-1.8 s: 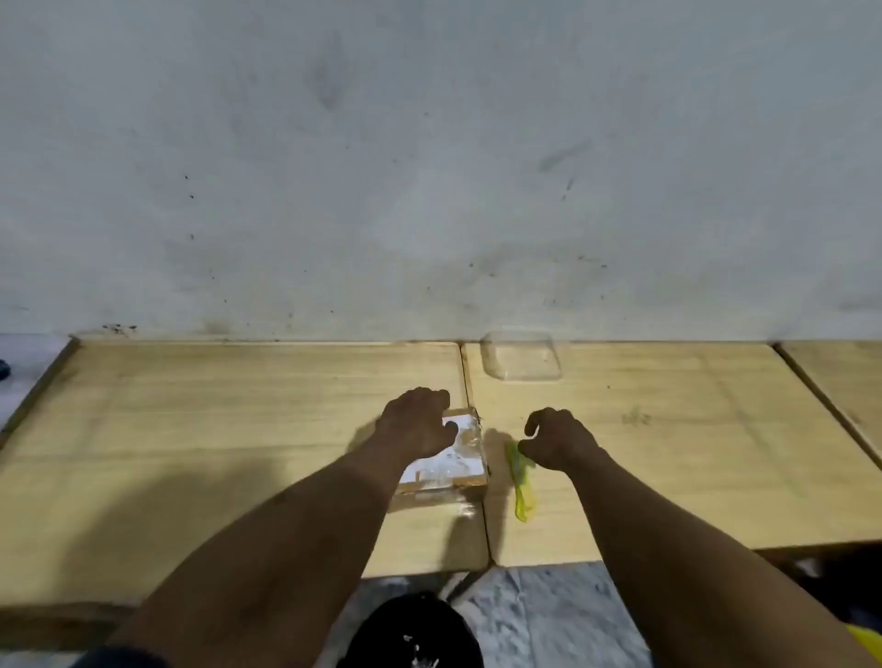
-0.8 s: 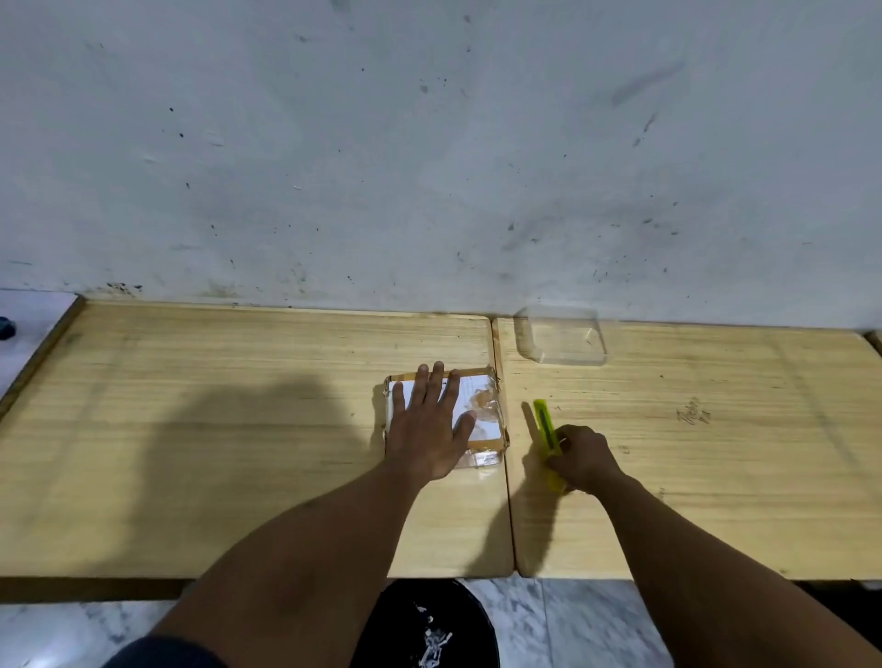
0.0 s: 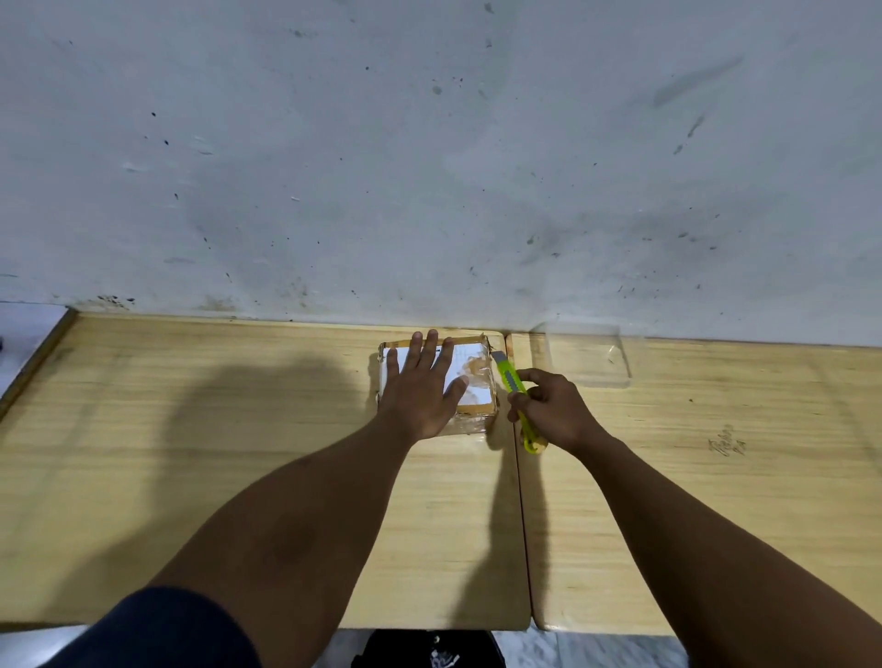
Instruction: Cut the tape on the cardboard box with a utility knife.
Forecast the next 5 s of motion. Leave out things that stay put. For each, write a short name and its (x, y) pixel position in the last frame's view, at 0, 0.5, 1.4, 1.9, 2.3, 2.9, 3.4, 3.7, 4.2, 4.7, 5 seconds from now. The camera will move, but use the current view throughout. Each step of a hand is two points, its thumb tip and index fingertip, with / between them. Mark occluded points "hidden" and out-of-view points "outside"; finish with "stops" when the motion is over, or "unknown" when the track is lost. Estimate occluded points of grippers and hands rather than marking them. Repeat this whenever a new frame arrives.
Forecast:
small cardboard box with white label: (438, 383) (438, 382) (437, 382) (437, 382) (437, 384) (439, 387) (438, 374) (445, 372) (455, 384) stops
yellow-green utility knife: (518, 399) (515, 394) (509, 385) (504, 377) (509, 415) (547, 411) (552, 422) (552, 412) (540, 406) (525, 398) (523, 385)
left hand: (460, 375)/(447, 337) (460, 374)/(447, 336) (460, 376)/(447, 337) (461, 373)/(446, 337) (460, 373)/(445, 337) (460, 378)/(451, 342) (454, 380)/(446, 352) (479, 380)/(465, 343) (468, 372)/(464, 343) (476, 372)/(467, 336) (478, 367)/(466, 333)
right hand: (516, 395)/(513, 376) (517, 390)/(510, 373) (504, 387)/(504, 373) (504, 387)/(504, 383) (515, 422)/(517, 425) (535, 400)/(535, 407) (556, 427)/(543, 405) (553, 415)/(546, 391) (539, 403)/(535, 367) (524, 398)/(520, 362) (524, 386)/(516, 352)

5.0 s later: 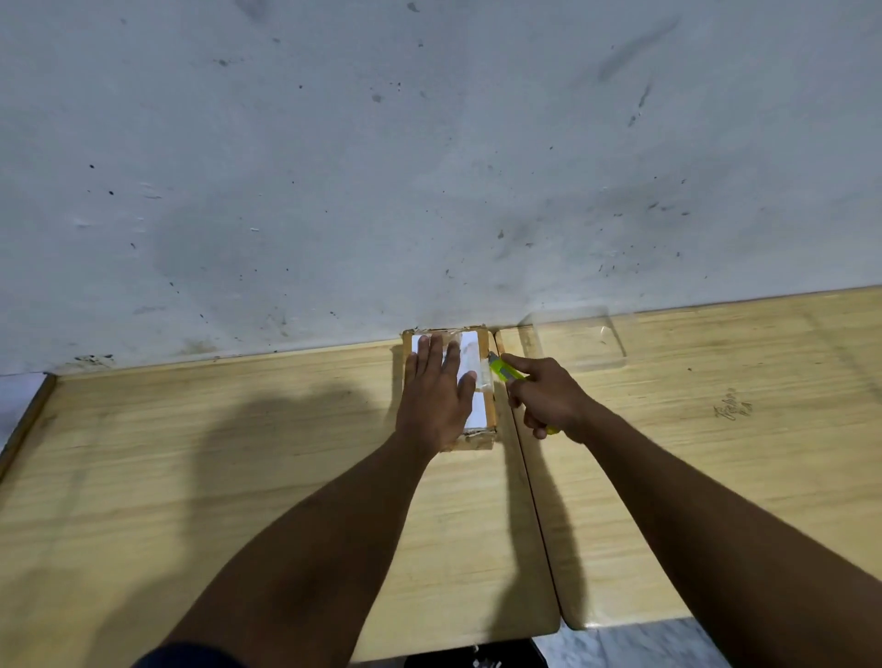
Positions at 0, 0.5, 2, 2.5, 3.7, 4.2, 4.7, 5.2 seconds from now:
small cardboard box with white label: (451, 386) (450, 387) (433, 421) (440, 423) stops
yellow-green utility knife: (515, 381) (520, 443) (553, 439) (564, 464) (549, 475) (541, 464) (529, 479) (526, 517)
left hand: (468, 370)/(451, 337) (466, 370)/(448, 337) (436, 391)/(404, 363) (450, 402)/(450, 363) (456, 390)/(434, 352) stops
right hand: (518, 383)/(505, 349) (522, 411)/(496, 403) (549, 428)/(530, 395) (558, 441)/(541, 407) (530, 422)/(519, 384) (529, 407)/(513, 378) (523, 405)/(510, 389) (533, 439)/(511, 408)

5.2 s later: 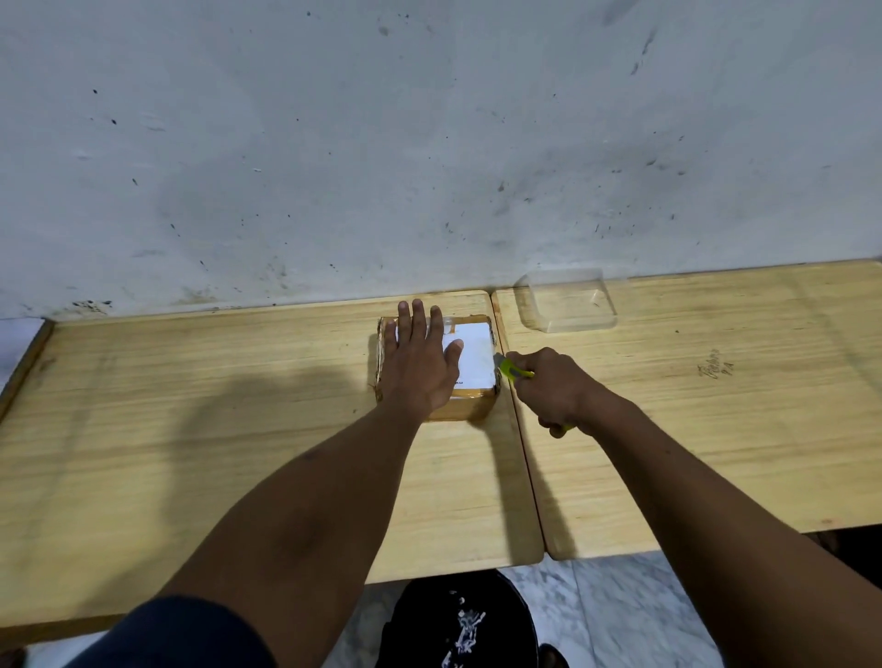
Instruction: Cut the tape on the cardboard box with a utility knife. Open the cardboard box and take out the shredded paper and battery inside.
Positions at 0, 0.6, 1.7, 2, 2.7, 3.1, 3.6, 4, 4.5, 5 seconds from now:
small cardboard box with white label: (438, 366) (440, 366) (440, 376) (440, 376) (420, 350) (395, 353) (425, 351) (428, 357) (430, 342) (424, 329)
yellow-green utility knife: (522, 376) (530, 401) (561, 410) (554, 408) (516, 416) stops
left hand: (453, 339)/(431, 306) (454, 338)/(432, 305) (456, 360)/(442, 322) (470, 365)/(441, 320) (381, 389)/(362, 338) (322, 365)/(328, 346) (352, 313)/(375, 324) (341, 316)/(373, 314) (367, 310)/(355, 283) (363, 292)/(354, 269)
right hand: (526, 381)/(506, 355) (540, 405)/(513, 374) (559, 404)/(560, 397) (545, 394)/(555, 378) (435, 391)/(437, 362) (431, 355)/(428, 303) (452, 366)/(451, 335) (451, 309)/(454, 299) (440, 322)/(456, 266) (427, 308)/(450, 248)

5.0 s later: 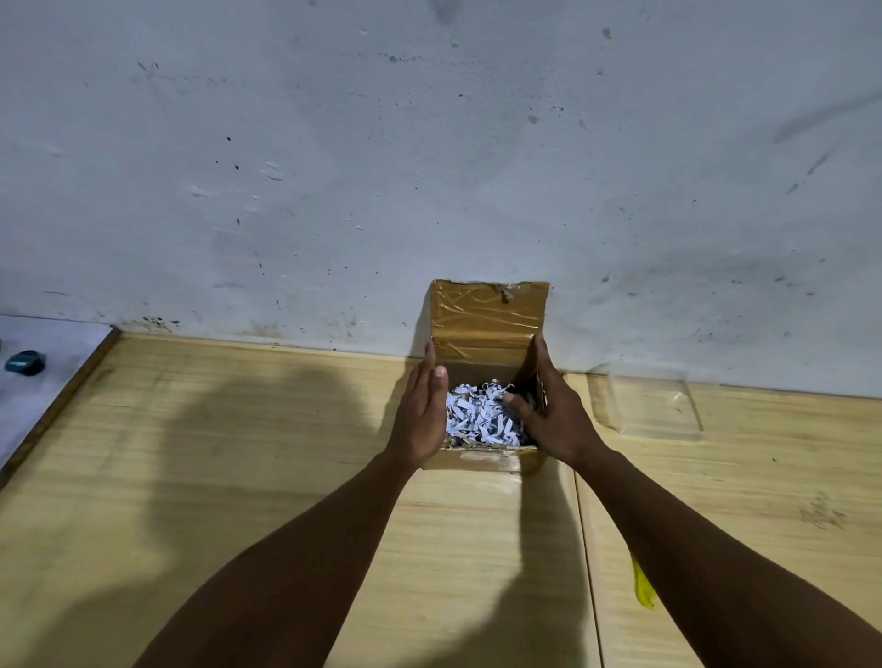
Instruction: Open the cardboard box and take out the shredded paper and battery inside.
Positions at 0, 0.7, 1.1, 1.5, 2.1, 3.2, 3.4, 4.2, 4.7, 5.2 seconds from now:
white shredded paper: (481, 416) (457, 420) (456, 411) (451, 427) (464, 593) (504, 639) (513, 619) (491, 616) (492, 656) (503, 648)
left hand: (442, 367)/(433, 337) (436, 364)/(431, 336) (434, 364)/(431, 337) (391, 403)/(398, 391) (413, 552)/(395, 499) (429, 527)/(431, 498) (498, 560)/(485, 511) (475, 565)/(480, 540) (422, 536)/(429, 516) (428, 541)/(421, 492)
right hand: (505, 394)/(539, 333) (469, 428)/(464, 408) (472, 426)/(461, 393) (462, 441)/(455, 386) (468, 599)/(461, 501) (502, 562)/(505, 488) (528, 554)/(529, 520) (499, 606)/(490, 568) (523, 582)/(512, 553) (551, 551)/(554, 558)

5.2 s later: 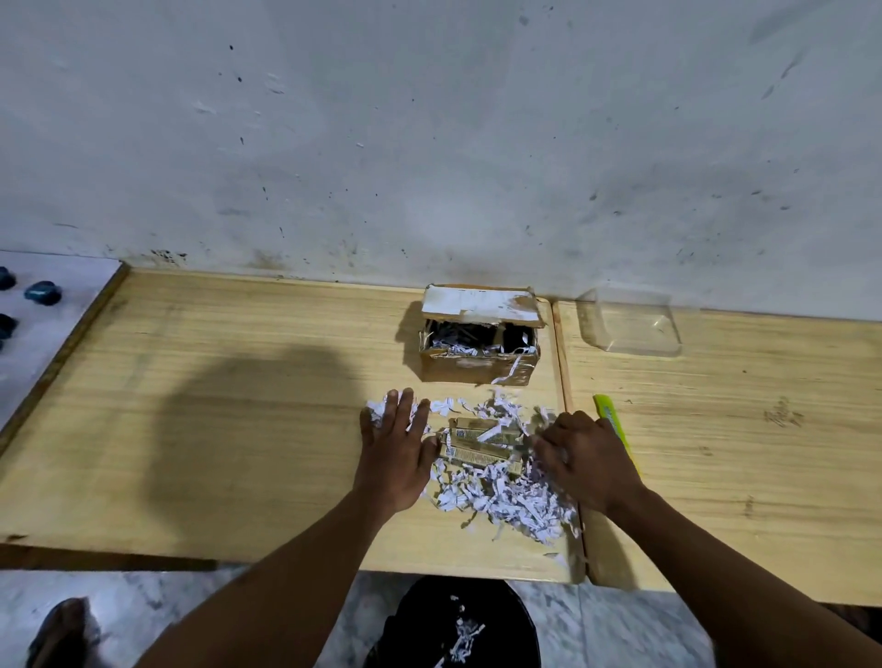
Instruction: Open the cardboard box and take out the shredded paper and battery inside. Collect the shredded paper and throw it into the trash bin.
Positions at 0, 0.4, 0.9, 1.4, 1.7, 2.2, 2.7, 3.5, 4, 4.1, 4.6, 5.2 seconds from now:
bundle of brown battery packs with teal piece: (484, 442) (481, 434) (481, 433) (471, 426) (466, 418) (457, 441) (471, 401) (601, 399) (665, 407) (652, 414) (644, 410) (669, 434)
left hand: (430, 438)/(423, 402) (429, 437)/(424, 401) (431, 432)/(423, 397) (430, 431)/(421, 394) (429, 432)/(418, 397) (425, 437)/(418, 394) (427, 432)/(419, 393) (430, 435)/(419, 399) (429, 435)/(419, 400) (429, 434)/(419, 400) (430, 428)/(424, 395) (462, 429)/(445, 396)
right hand: (540, 440)/(542, 449) (519, 427)/(509, 411) (525, 420)/(521, 402) (469, 428)/(477, 395) (469, 416)/(462, 372) (462, 473)/(466, 442) (462, 431)/(473, 394) (598, 420)/(600, 371) (646, 414)/(697, 378) (633, 410)/(681, 378) (627, 406)/(665, 382) (525, 427)/(523, 395)

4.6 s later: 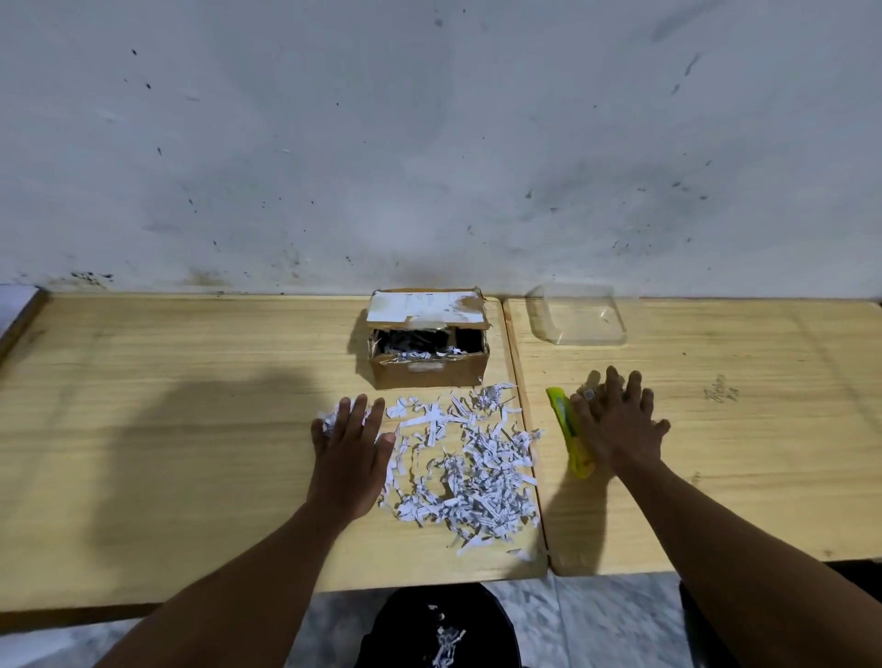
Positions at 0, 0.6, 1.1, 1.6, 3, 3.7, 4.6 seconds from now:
white shredded paper: (471, 471) (458, 476) (459, 469) (463, 453) (446, 455) (465, 640) (464, 645)
bundle of brown battery packs with teal piece: (594, 399) (619, 420) stops
left hand: (385, 436)/(379, 404) (417, 435)/(399, 403) (460, 528)/(433, 419) (438, 536)/(424, 421) (436, 455)/(428, 445) (458, 653)/(441, 636) (473, 650)/(450, 660)
right hand: (577, 397)/(612, 370) (479, 427)/(477, 395) (474, 537)/(483, 431) (499, 544)/(505, 424) (456, 472)/(451, 436) (470, 639)/(480, 642) outside/(483, 659)

